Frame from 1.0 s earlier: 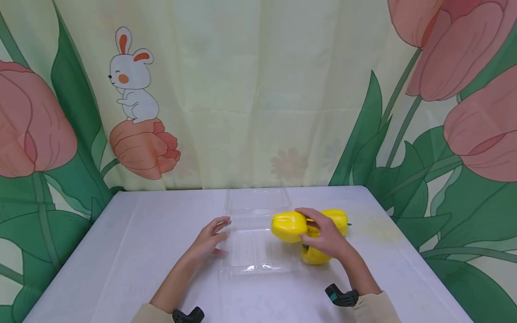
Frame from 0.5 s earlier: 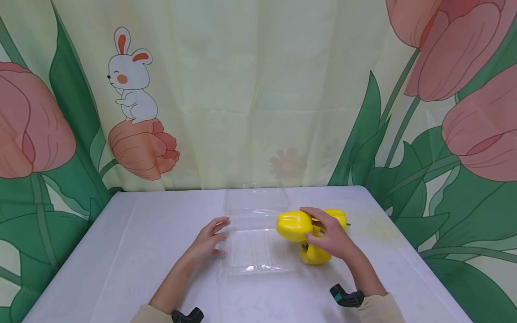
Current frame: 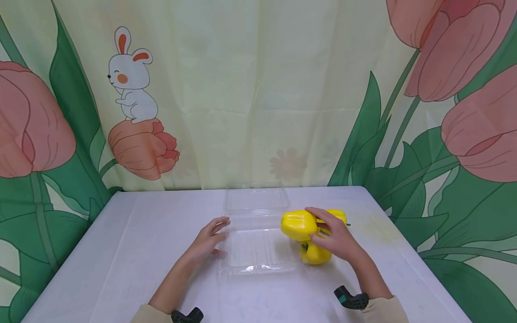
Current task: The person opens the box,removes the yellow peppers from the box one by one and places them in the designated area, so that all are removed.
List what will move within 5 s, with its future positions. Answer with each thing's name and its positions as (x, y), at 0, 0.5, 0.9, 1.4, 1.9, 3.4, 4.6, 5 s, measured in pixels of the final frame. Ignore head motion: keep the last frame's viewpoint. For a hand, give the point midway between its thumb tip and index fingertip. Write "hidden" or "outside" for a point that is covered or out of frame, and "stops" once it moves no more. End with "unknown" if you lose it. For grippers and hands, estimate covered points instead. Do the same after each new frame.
yellow bell pepper: (299, 225) (304, 226) (309, 226) (315, 224) (320, 224) (333, 227) (341, 232) (344, 234)
right hand: (311, 223) (317, 224) (322, 224) (328, 223) (333, 223) (346, 226) (354, 231) (358, 233)

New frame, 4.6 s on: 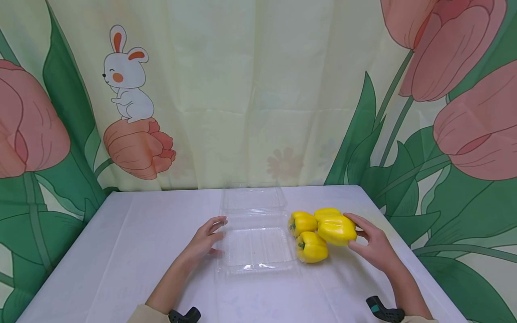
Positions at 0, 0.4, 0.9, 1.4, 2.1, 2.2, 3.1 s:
yellow bell pepper: (337, 230) (340, 232) (343, 236) (344, 239) (341, 242) stops
right hand: (350, 229) (353, 231) (356, 234) (356, 238) (352, 241) (352, 240) (349, 234)

